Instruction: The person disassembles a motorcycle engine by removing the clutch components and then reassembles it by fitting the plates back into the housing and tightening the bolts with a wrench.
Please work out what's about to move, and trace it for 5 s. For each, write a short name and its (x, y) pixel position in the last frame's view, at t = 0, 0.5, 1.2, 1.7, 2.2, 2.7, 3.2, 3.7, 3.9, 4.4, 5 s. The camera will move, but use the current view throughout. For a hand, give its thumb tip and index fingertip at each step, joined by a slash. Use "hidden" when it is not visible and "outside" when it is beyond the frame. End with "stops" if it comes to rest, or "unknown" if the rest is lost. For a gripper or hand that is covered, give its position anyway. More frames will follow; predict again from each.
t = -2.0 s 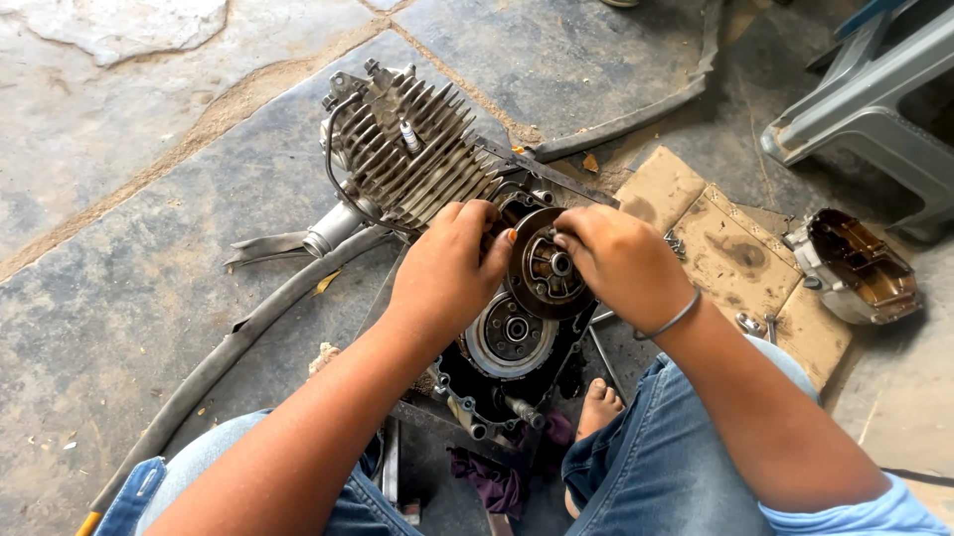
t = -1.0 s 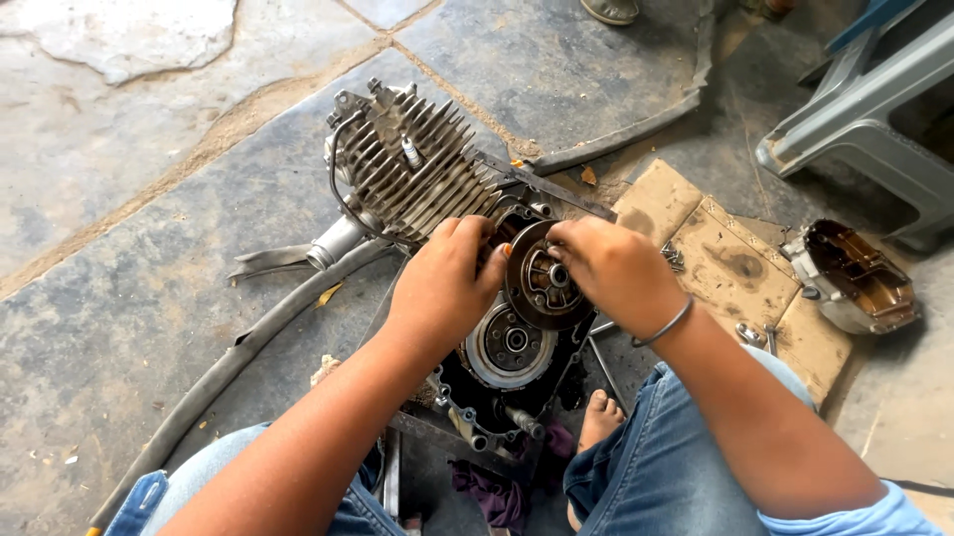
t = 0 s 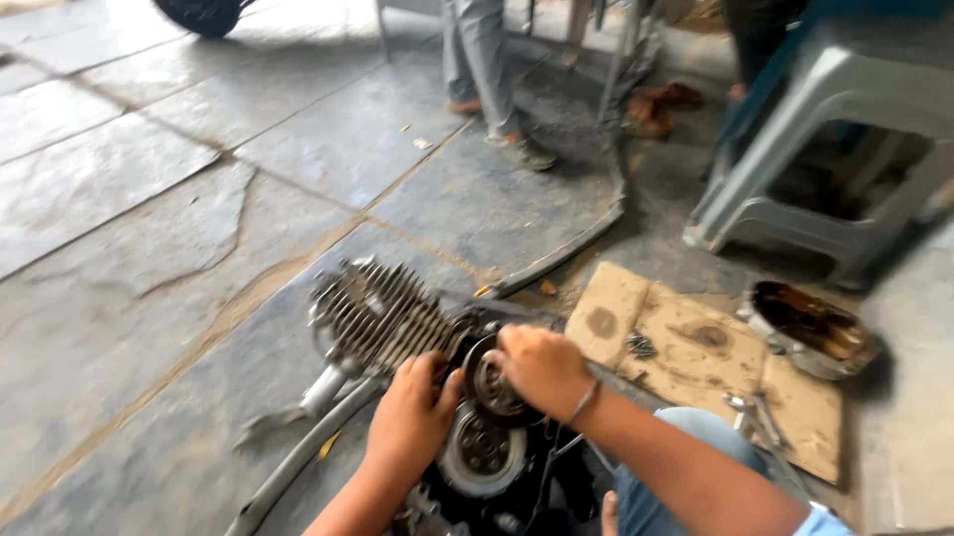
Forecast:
left hand: (460, 376)/(444, 361) (465, 373)/(446, 357) (485, 370)/(469, 351) (496, 362)/(481, 359) (499, 361)/(485, 357) (501, 371)/(484, 359) (507, 377)/(489, 357) (508, 383)/(489, 365) (495, 363)/(476, 341) (487, 368)/(469, 345) (495, 371)/(480, 348)
right hand: (492, 356)/(510, 346) (506, 355)/(514, 345) (491, 358)/(493, 341) (505, 354)/(500, 340) (508, 353)/(500, 335) (507, 359)/(494, 330) (507, 354)/(495, 330) (507, 358)/(497, 338) (505, 359)/(499, 332) (505, 358)/(497, 339) (512, 351)/(499, 336)

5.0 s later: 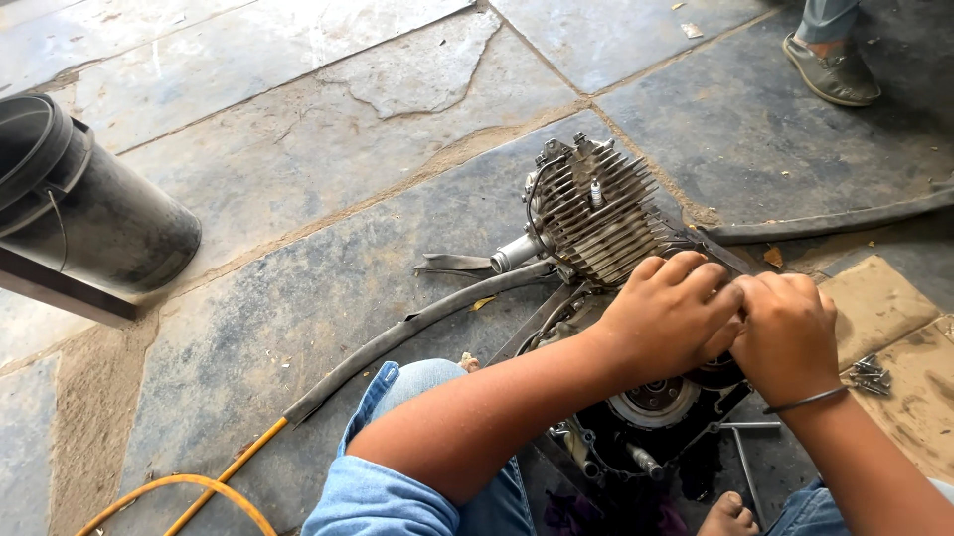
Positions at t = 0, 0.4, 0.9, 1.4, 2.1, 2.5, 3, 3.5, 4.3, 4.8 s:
round dark metal clutch plate assembly: (720, 341) (719, 342) (714, 335) (712, 336) (712, 337) (712, 340) (714, 346) (723, 352) (712, 350) (750, 361)
left hand: (732, 328)/(728, 296) (728, 322)/(721, 294) (715, 316)/(708, 287) (718, 321)/(711, 289) (723, 316)/(716, 287) (727, 319)/(720, 288) (735, 330)/(733, 300) (727, 337)/(733, 306) (718, 339)/(719, 310) (732, 341)/(729, 306)
right hand: (738, 316)/(734, 294) (731, 304)/(741, 296) (717, 305)/(731, 288) (728, 306)/(731, 291) (726, 317)/(732, 291) (722, 315)/(737, 299) (728, 322)/(737, 299) (724, 325)/(733, 307) (718, 328)/(717, 297) (855, 347)/(874, 344)

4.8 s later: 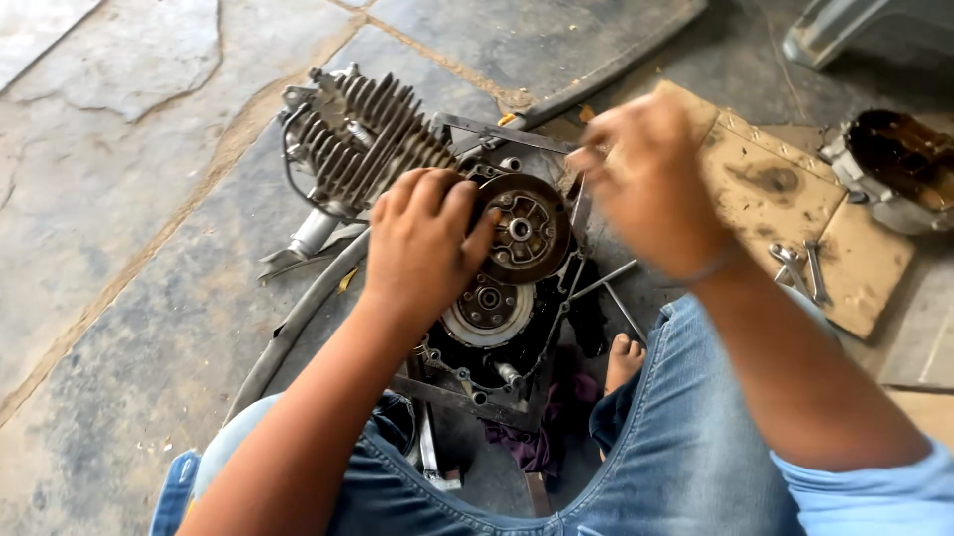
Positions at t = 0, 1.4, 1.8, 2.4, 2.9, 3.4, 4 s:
silver double-ended ring wrench: (784, 272) (784, 272) (724, 329) (594, 159) (555, 156) (517, 279) (563, 197)
round dark metal clutch plate assembly: (517, 228) hidden hidden (495, 208) (498, 215) (497, 219) (505, 222)
right hand: (590, 159)/(605, 146) (778, 323)/(786, 328) (701, 362)/(703, 370) (610, 161)/(622, 171) (557, 160)/(582, 150) (531, 267)/(541, 289) (543, 176)/(572, 194)

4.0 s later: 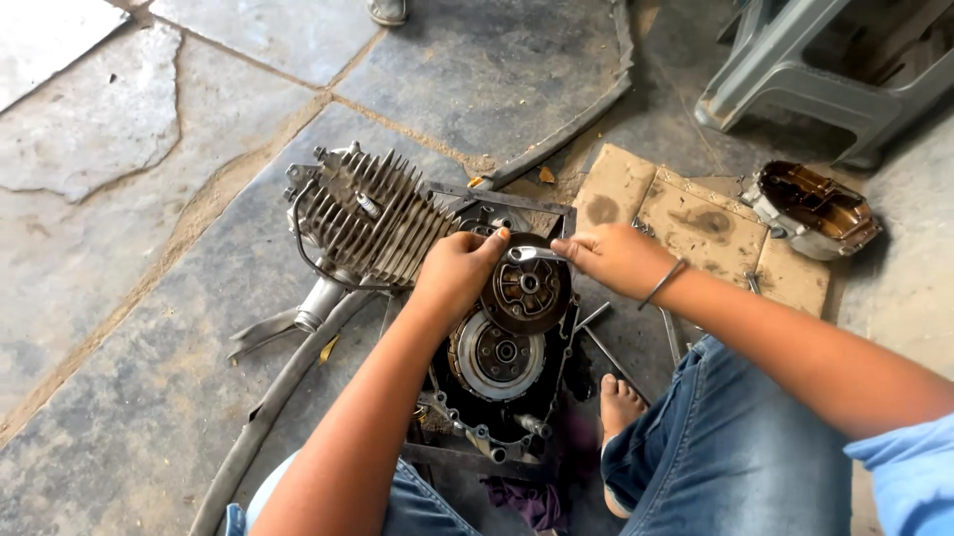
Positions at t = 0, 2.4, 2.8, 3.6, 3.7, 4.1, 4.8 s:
silver double-ended ring wrench: (589, 259) hidden hidden (577, 241) (578, 244) (571, 245) (556, 258)
round dark metal clutch plate assembly: (526, 283) hidden (487, 301) (476, 318) (474, 312) (481, 302) (493, 300)

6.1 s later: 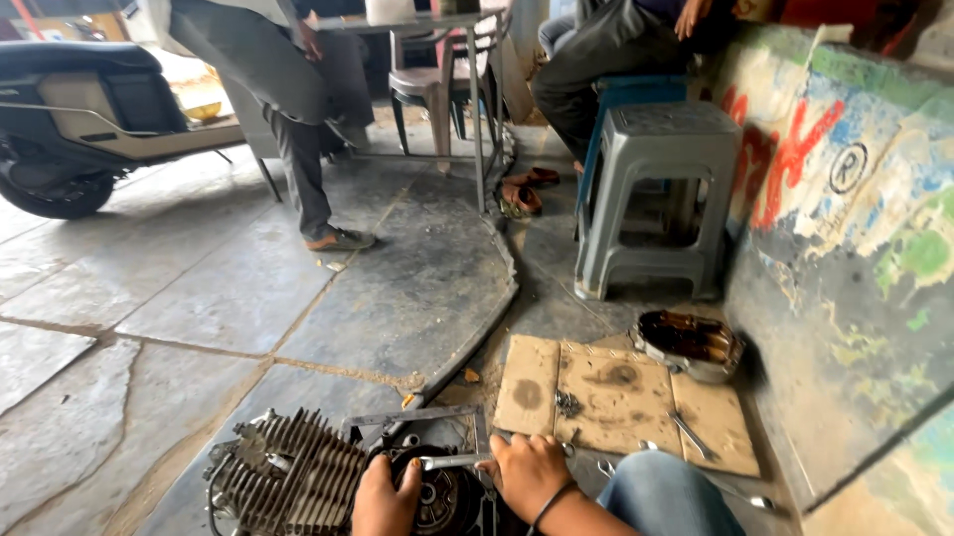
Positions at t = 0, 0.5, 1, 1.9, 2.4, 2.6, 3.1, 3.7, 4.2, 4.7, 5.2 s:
silver double-ended ring wrench: (493, 457) (496, 473) (508, 477) (540, 488) (547, 514) (548, 480) outside (538, 477) (541, 514) (516, 520) (520, 515)
round dark metal clutch plate assembly: (429, 491) (431, 511) (437, 514) (445, 512) (441, 509) (443, 506) (439, 507) (444, 497) (440, 503) (430, 514) (429, 507)
left hand: (416, 463)/(396, 476) (419, 477)/(396, 484) (426, 482)/(404, 494) (420, 481)/(404, 495) (417, 485)/(399, 499) (417, 487)/(398, 501) (413, 487)/(396, 497) (416, 483)/(399, 497) (414, 482)/(397, 496) (451, 467)/(413, 475) (426, 457)/(399, 482)
right hand: (480, 461)/(501, 451) (480, 474)/(504, 450) (495, 491)/(512, 473) (511, 493)/(538, 491) (529, 509)/(549, 518) (526, 480)/(547, 483) outside (507, 476)/(536, 482) (520, 521)/(544, 526) (499, 519)/(522, 528) (493, 520)/(513, 520)

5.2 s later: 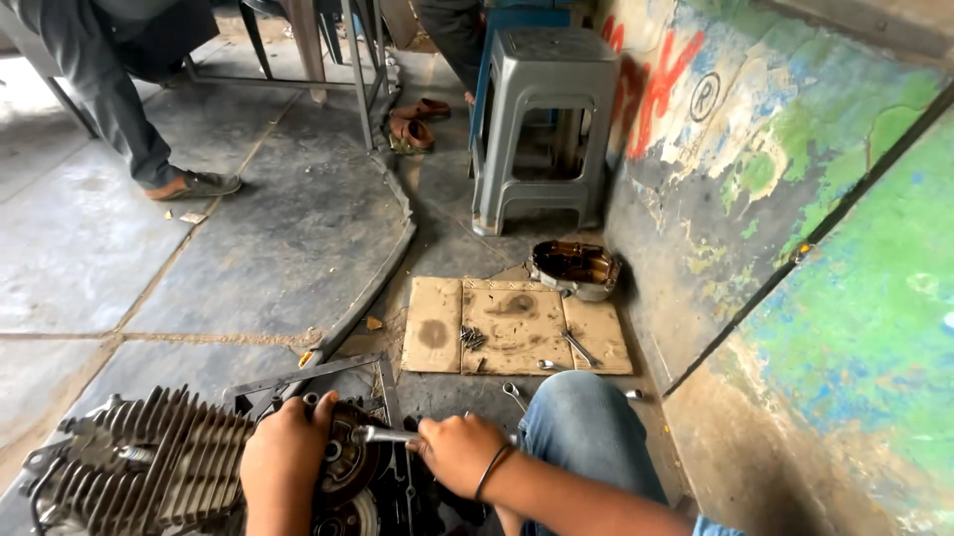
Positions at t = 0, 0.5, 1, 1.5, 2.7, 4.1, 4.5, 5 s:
silver double-ended ring wrench: (435, 438) (423, 421) (418, 414) (440, 426) (437, 385) (455, 408) (467, 418) (449, 420)
round dark metal clutch plate assembly: (337, 450) (320, 451) (340, 468) (345, 457) (357, 445) (362, 435) stops
left hand: (327, 399)/(300, 431) (290, 421)/(272, 451) (324, 419)/(301, 451) (338, 392)/(319, 421) (345, 388)/(329, 418) (342, 384)/(329, 415) (344, 384)/(333, 415) (332, 387)/(326, 420)
right hand: (408, 448)/(429, 444) (384, 428)/(416, 429) (379, 432)/(410, 426) (402, 390)/(392, 417) (401, 414)/(420, 404) (400, 418)/(423, 408) (400, 423)/(429, 416) (395, 446)/(419, 433)

